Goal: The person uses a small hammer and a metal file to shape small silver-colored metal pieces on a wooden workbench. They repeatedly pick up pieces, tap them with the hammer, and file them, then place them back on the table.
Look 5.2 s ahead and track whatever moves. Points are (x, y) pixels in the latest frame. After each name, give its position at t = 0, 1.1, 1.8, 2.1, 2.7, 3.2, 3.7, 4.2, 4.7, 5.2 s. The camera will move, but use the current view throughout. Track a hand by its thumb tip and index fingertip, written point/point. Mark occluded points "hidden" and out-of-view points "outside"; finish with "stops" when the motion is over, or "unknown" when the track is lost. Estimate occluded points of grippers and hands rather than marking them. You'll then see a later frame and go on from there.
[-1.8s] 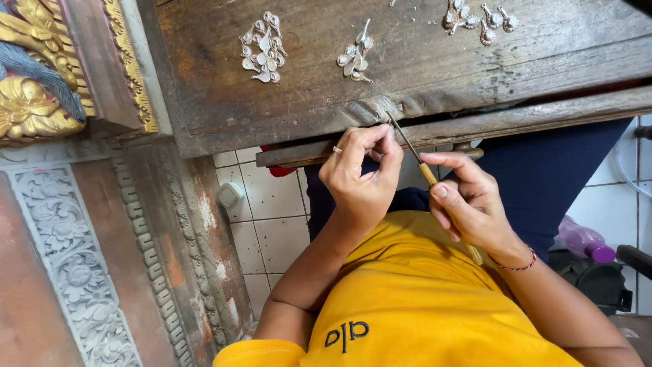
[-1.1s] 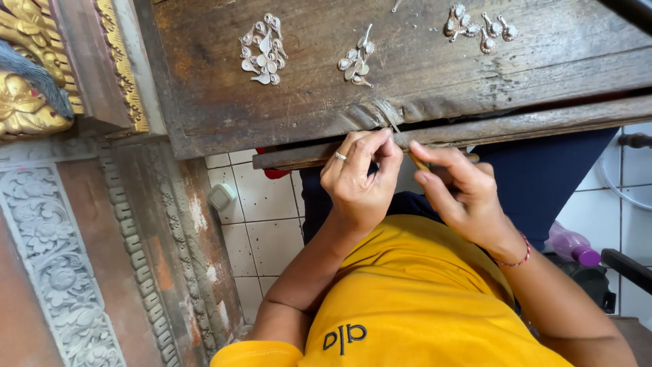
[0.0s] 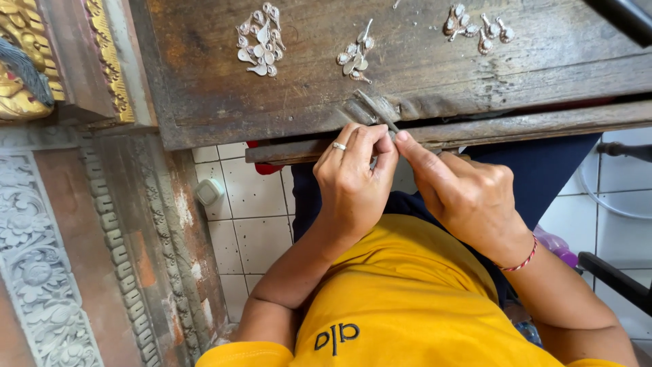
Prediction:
metal file with wooden handle: (397, 135) (403, 126) (436, 144) (427, 161) (421, 149) (401, 117) (438, 153) (418, 149) stops
small silver teardrop piece: (391, 133) (393, 126) (388, 127) (387, 122) (390, 123) (388, 121) (384, 126) (375, 125) stops
left hand: (374, 128)/(384, 136) (374, 128)/(383, 141) (381, 139)/(388, 131) (388, 132)/(388, 125) (388, 131)/(388, 124) (388, 132)/(388, 127) (380, 134)/(379, 139) (374, 126)/(376, 154) (376, 125)/(377, 149) (376, 125)/(378, 144)
right hand: (422, 159)/(401, 138) (419, 161)/(410, 131) (437, 162)/(445, 132) (438, 185)/(423, 161) (429, 171)/(411, 145) (416, 146)/(397, 122) (449, 175)/(440, 156) (434, 169)/(418, 151) (435, 173)/(421, 152) (433, 183)/(425, 155)

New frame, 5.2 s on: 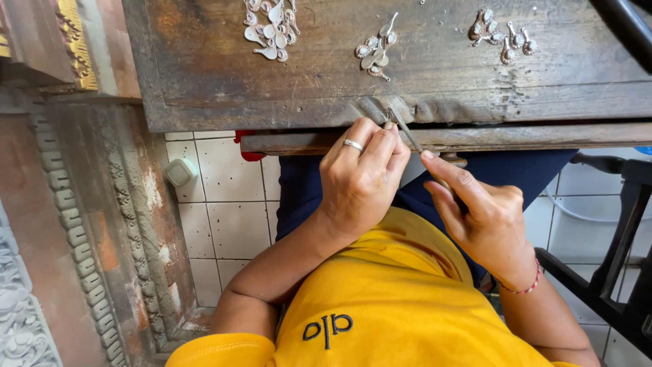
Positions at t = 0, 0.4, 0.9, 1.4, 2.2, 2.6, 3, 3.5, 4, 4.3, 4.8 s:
metal file with wooden handle: (424, 155) (442, 144) outside (592, 6) (584, 16) (592, 21) (520, 97) (502, 105) (501, 110) (497, 129) (457, 162)
small silver teardrop piece: (390, 122) (400, 124) (425, 68) (430, 68) (431, 83) (439, 75) (450, 89) (450, 101) (459, 123) (457, 129) (426, 152)
left hand: (388, 125)/(389, 145) (393, 132)/(395, 137) (404, 78)/(435, 51) (408, 78)/(441, 50) (425, 89)/(447, 71) (436, 86)/(445, 48) (438, 89)/(457, 66) (441, 108)/(444, 84) (458, 132)/(449, 103) (458, 134)/(457, 110) (431, 160)/(430, 152)
right hand: (432, 186)/(428, 158) (447, 161)/(437, 125) (595, 18)/outside (589, 25)/outside (572, 37)/outside (565, 54)/outside (474, 96)/(484, 84) (468, 109)/(462, 106) (464, 121)/(462, 119) (471, 125)/(464, 122) (444, 149)/(439, 143)

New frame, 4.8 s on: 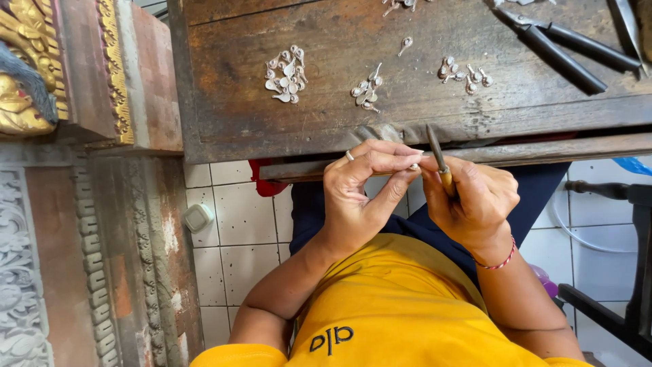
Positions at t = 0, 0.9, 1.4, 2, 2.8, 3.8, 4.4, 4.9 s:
metal file with wooden handle: (445, 175) (422, 195) (418, 180) (455, 168) (541, 43) (546, 39) (555, 43) (556, 45)
small silver teardrop piece: (416, 166) (393, 147) (391, 149) (393, 149) (357, 88) hidden hidden hidden
left hand: (418, 168)/(416, 161) (392, 151)/(389, 155) (389, 151)/(390, 163) (395, 155)/(388, 169) (363, 94)/(359, 76) (404, 67)/(406, 55) (466, 95)/(464, 71) (467, 66)/(468, 65)
right hand: (433, 165)/(428, 160) (431, 206)/(421, 181) (421, 192)/(412, 169) (458, 178)/(456, 151) (535, 60)/(552, 27) (543, 45)/(552, 14) (549, 48)/(561, 15) (552, 48)/(562, 12)

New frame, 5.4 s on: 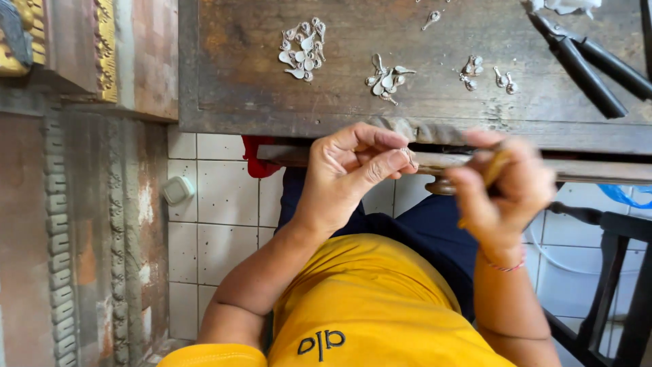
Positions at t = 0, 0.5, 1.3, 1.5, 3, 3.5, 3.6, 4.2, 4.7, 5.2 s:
metal file with wooden handle: (495, 165) (459, 165) (446, 161) (437, 182) (424, 177) (423, 177) (415, 154) (437, 180) (420, 159) (433, 147)
small silver teardrop piece: (412, 160) (423, 171) (397, 145) (402, 141) (400, 141) (401, 141) (400, 141) (400, 138) (401, 138) (409, 147)
left hand: (403, 159)/(403, 146) (412, 167)/(411, 165) (395, 150)/(394, 152) (395, 147)/(397, 146) (395, 142)/(392, 164) (389, 144)/(390, 167) (389, 145)/(390, 168) (390, 140)/(389, 163) (392, 142)/(392, 158) (401, 149)/(404, 160)
right hand: (451, 163)/(478, 179) (425, 167)/(429, 161) (431, 180)/(457, 143) (437, 197)/(441, 170) (434, 201)/(423, 180) (429, 201)/(424, 180) (422, 178)/(415, 156) (443, 191)/(434, 166) (423, 176)/(415, 152) (423, 167)/(430, 130)

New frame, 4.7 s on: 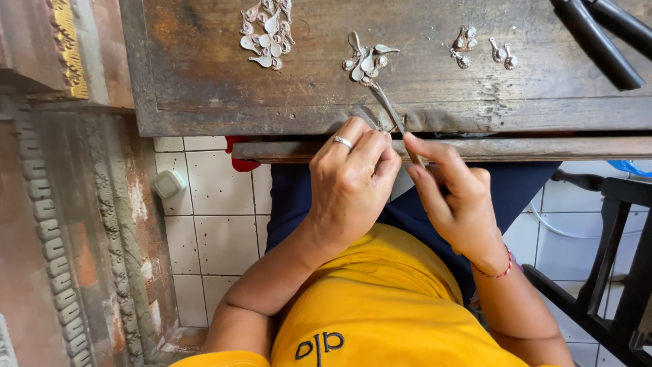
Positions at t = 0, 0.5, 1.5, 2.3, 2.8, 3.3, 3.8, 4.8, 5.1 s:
metal file with wooden handle: (412, 149) (424, 138) (419, 145) (453, 140) (414, 166) stops
small silver teardrop piece: (388, 131) (397, 140) (393, 165) (387, 139) (391, 134) (389, 129) (392, 131) (388, 126) (388, 128)
left hand: (378, 134)/(379, 154) (389, 143)/(392, 156) (394, 173)/(391, 178) (380, 146)/(381, 152) (387, 138)/(381, 151) (383, 137)/(377, 154) (377, 138)/(374, 157) (374, 134)/(374, 155) (372, 135)/(372, 153)
right hand: (415, 167)/(406, 141) (414, 160)/(421, 119) (401, 165)/(401, 167) (459, 164)/(446, 121) (421, 191)/(413, 165) (429, 199)/(408, 172) (429, 195)/(413, 168) (414, 203)/(411, 173) (416, 206)/(414, 172)

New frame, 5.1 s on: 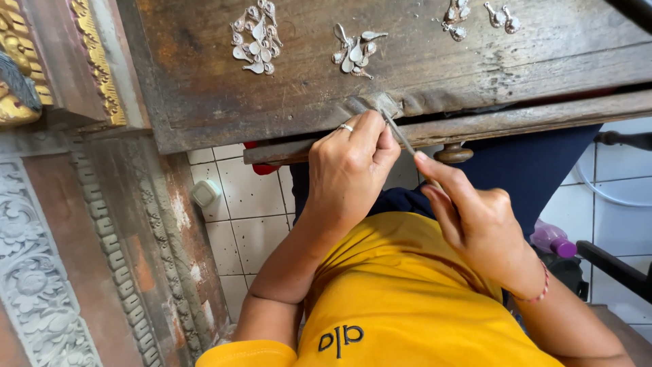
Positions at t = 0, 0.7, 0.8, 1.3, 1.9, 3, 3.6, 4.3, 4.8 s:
metal file with wooden handle: (418, 156) (425, 161) (422, 158) (414, 153) (395, 134) (412, 142) (414, 159) (432, 90) (427, 157)
right hand: (429, 195)/(421, 160) (436, 194)/(431, 164) (434, 190)/(428, 162) (428, 182)/(420, 156) (416, 165)/(400, 137) (442, 172)/(418, 143) (428, 198)/(421, 162) (437, 134)/(441, 100) (435, 188)/(431, 153)

